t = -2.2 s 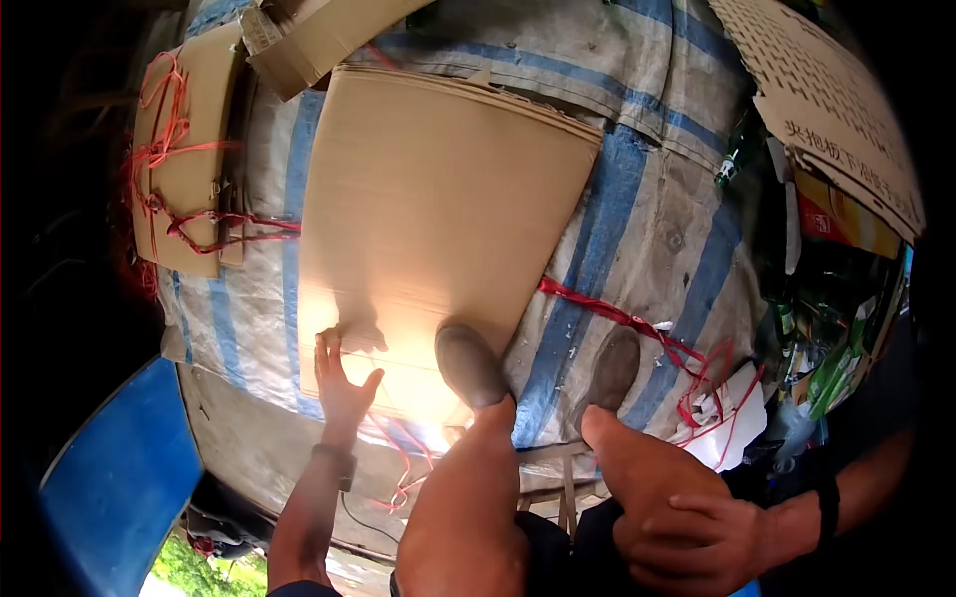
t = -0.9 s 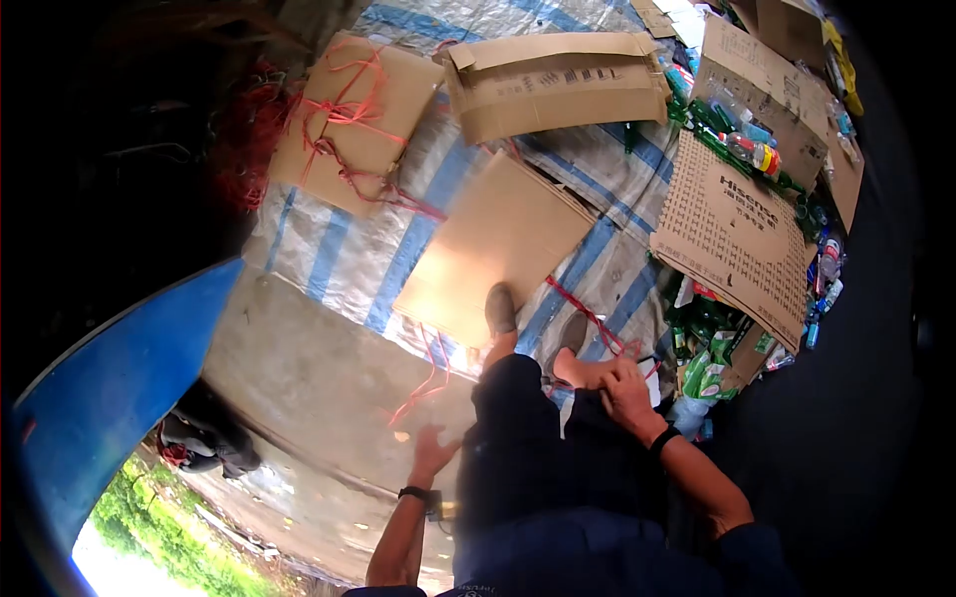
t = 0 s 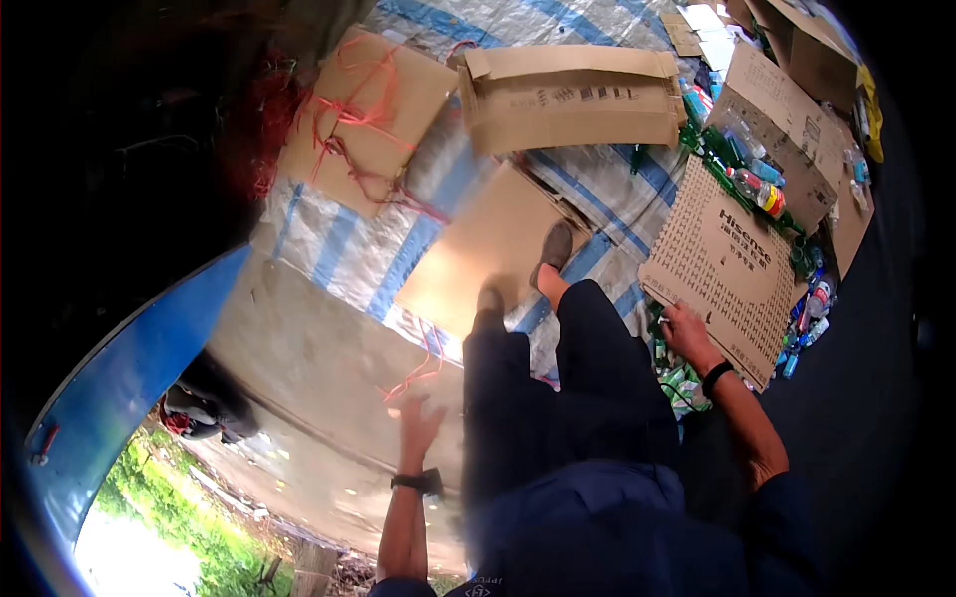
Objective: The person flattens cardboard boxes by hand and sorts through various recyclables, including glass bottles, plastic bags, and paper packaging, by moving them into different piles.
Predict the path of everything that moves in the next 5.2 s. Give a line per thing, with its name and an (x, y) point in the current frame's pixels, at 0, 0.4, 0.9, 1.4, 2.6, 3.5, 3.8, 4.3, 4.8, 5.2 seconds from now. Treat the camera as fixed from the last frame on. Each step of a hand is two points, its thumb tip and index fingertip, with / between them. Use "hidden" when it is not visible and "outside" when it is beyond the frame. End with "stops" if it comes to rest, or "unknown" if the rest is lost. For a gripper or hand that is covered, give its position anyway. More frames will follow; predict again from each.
long brown cardboard box with printed logos: (572, 99) (572, 99) (572, 99) (572, 99) (565, 101) (479, 181) (444, 172) (397, 158) (400, 157) (410, 155)
loop of red plastic string: (512, 149) (512, 149) (512, 149) (512, 149) (512, 149) (512, 149) (506, 136) (496, 116) (503, 125) (544, 139)
left hand: (443, 406)/(427, 392) (411, 376)/(395, 362) (405, 406)/(390, 396) (462, 319)/(445, 299) (511, 217)/(516, 214) (462, 211)/(463, 204) (418, 212)/(422, 199) (361, 220)/(360, 205) (360, 219)/(361, 204) (367, 213)/(369, 199)
right hand: (665, 320)/(667, 314) (665, 356)/(669, 355) (639, 301)/(643, 300) (600, 252)/(603, 250) (546, 116)/(546, 119) (491, 215)/(486, 203) (529, 181)/(534, 173) (491, 143)/(505, 133) (494, 133)/(498, 134) (536, 134)/(539, 134)

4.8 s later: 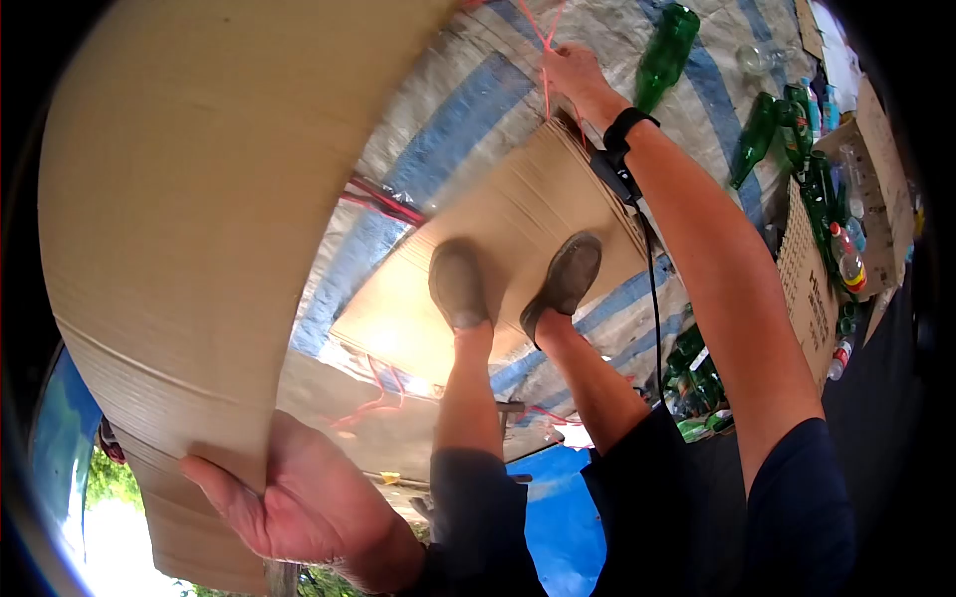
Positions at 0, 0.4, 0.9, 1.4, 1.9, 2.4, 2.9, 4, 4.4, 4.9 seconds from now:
long brown cardboard box with printed logos: (209, 224) (250, 197) (305, 195) (423, 163) hidden hidden outside outside outside outside
loop of red plastic string: (547, 45) (626, 91) (694, 112) (758, 168) (769, 204) stops
left hand: (188, 481)/(169, 403) (197, 462)/(182, 384) (207, 453)/(190, 369) (228, 465)/(207, 374) (267, 475)/(263, 391) (313, 594)/(292, 527) outside outside outside/(408, 596) (483, 591)/(477, 574)
right hand: (539, 57)/(542, 60) (625, 83)/(632, 85) (712, 138)/(713, 146) (801, 133)/(800, 160) (677, 297)/(648, 274) (648, 339)/(599, 316) (586, 521)/(565, 470) (495, 537)/(481, 515) (565, 520)/(560, 491) (621, 516)/(616, 500)

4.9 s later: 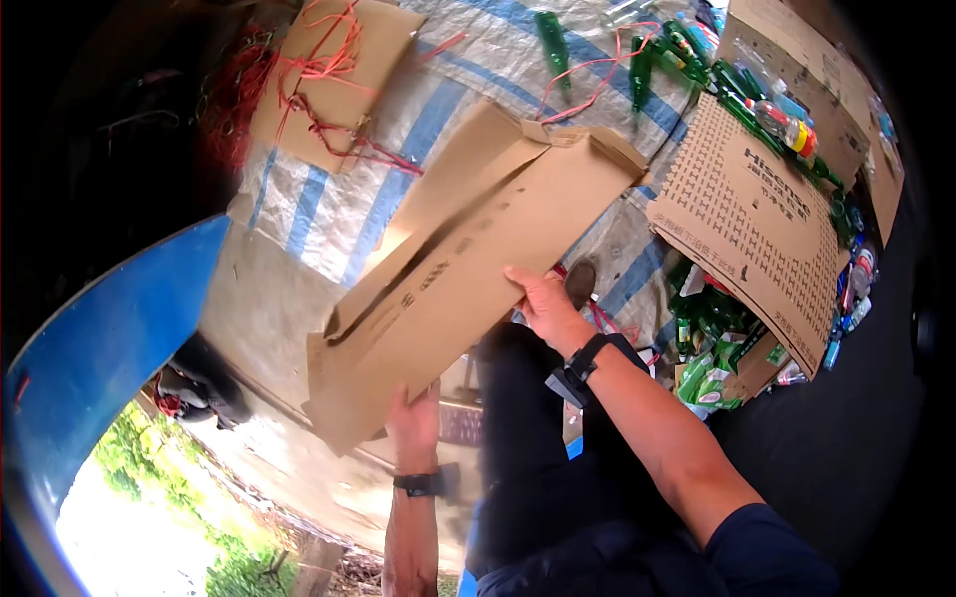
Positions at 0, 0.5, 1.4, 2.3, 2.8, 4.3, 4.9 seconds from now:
long brown cardboard box with printed logos: (471, 269) (478, 247) (480, 218) (478, 218) (480, 214) stops
small wooden folding stool: (460, 409) (460, 409) (460, 409) (460, 409) (460, 409) (506, 400) (516, 403)
left hand: (399, 374)/(401, 359) (404, 384)/(411, 365) (464, 278)/(433, 249) (472, 241)/(444, 206) stops
right hand: (506, 265)/(504, 258) (513, 275)/(513, 264) (519, 233)/(521, 232) (515, 225)/(520, 233) (515, 223)/(524, 236) (568, 284)/(570, 286) (554, 307)/(556, 305)

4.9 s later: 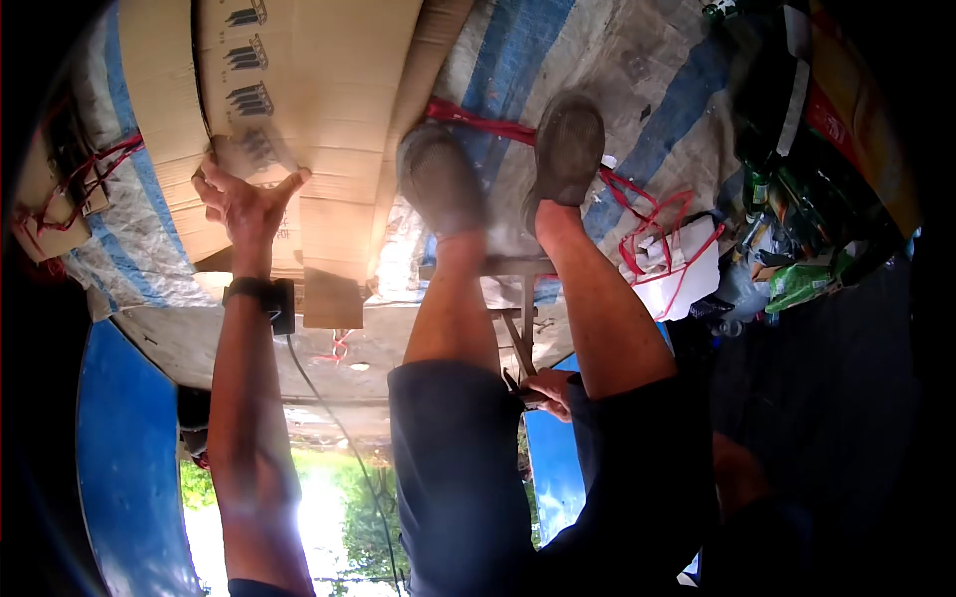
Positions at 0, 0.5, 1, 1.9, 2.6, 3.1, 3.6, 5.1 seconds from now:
long brown cardboard box with printed logos: (284, 112) (283, 88) (260, 31) (236, 57) (230, 227) stops
small wooden folding stool: (521, 328) (519, 324) (495, 351) hidden hidden hidden hidden hidden
left hand: (305, 167)/(206, 149) (301, 170)/(202, 151) (298, 175)/(203, 154) (256, 227)/(184, 217) (427, 568)/(407, 551) (438, 569)/(416, 552) (479, 574)/(442, 565) (507, 509)/(498, 509)
right hand: (530, 204)/(532, 195) (531, 178)/(531, 163) (614, 264)/(603, 246) (635, 316)/(636, 304) (655, 502)/(677, 494) (652, 510)/(664, 500) (630, 532)/(643, 520) (701, 525)/(694, 514)

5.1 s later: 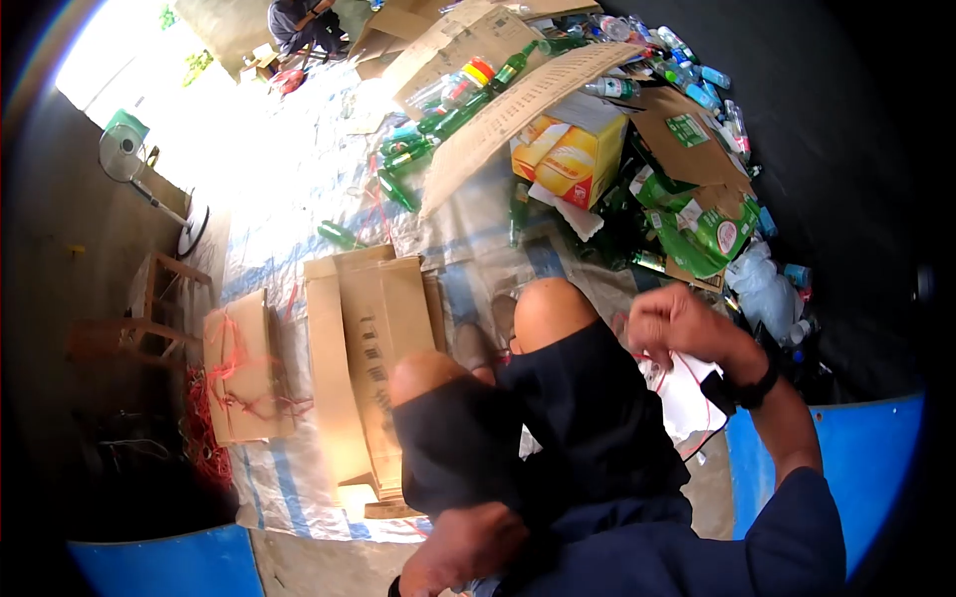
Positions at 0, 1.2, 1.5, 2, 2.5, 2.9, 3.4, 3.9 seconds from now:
Hisense printed cardboard sheet: (515, 112) (515, 112) (515, 112) (515, 112) (503, 114) (483, 114) (456, 102) (438, 102)
left hand: (519, 531)/(505, 527) (457, 420)/(442, 414) (459, 418)/(444, 413) (459, 421)/(441, 413) (445, 406)/(429, 402) (452, 404)/(436, 400) (464, 404)/(448, 398) (463, 403)/(445, 393)
right hand: (629, 327)/(641, 344) (780, 351)/(789, 353) (768, 254)/(776, 262) (570, 74)/(583, 100) (562, 72)/(564, 74) (529, 64)/(529, 63) (479, 57)/(483, 62) (474, 23)/(473, 33)

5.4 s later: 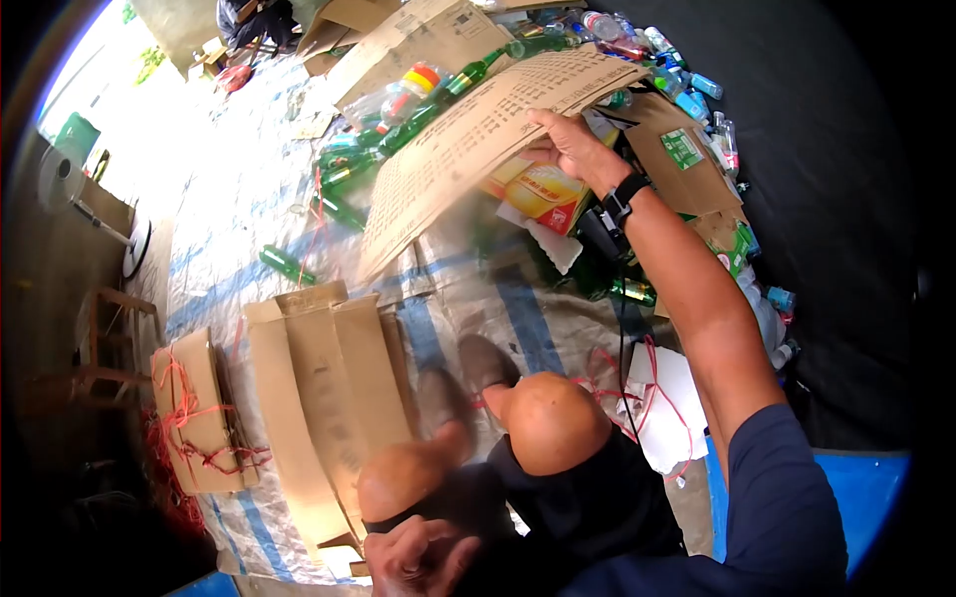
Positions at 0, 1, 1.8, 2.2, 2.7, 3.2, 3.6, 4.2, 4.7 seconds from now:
Hisense printed cardboard sheet: (478, 134) (434, 113) (450, 122) (480, 133) stops
flattened brown carton with green label: (675, 154) (675, 154) (675, 154) (675, 154) (681, 162) (687, 153) (697, 169) (690, 222) (677, 247)
left hand: (473, 536)/(453, 534) (463, 537)/(441, 535) (467, 521)/(445, 513) (468, 520)/(451, 522) (454, 520)/(437, 522) (454, 514)/(438, 519) (461, 519)/(447, 523) (464, 519)/(443, 528) (456, 521)/(441, 534)
right hand: (527, 108)/(525, 104) (432, 84)/(436, 88) (449, 110)/(448, 119) (587, 210)/(581, 207) (693, 214)/(689, 217) (694, 186)/(694, 191) (714, 215)/(715, 220) (685, 303)/(686, 309) (644, 331)/(640, 333)

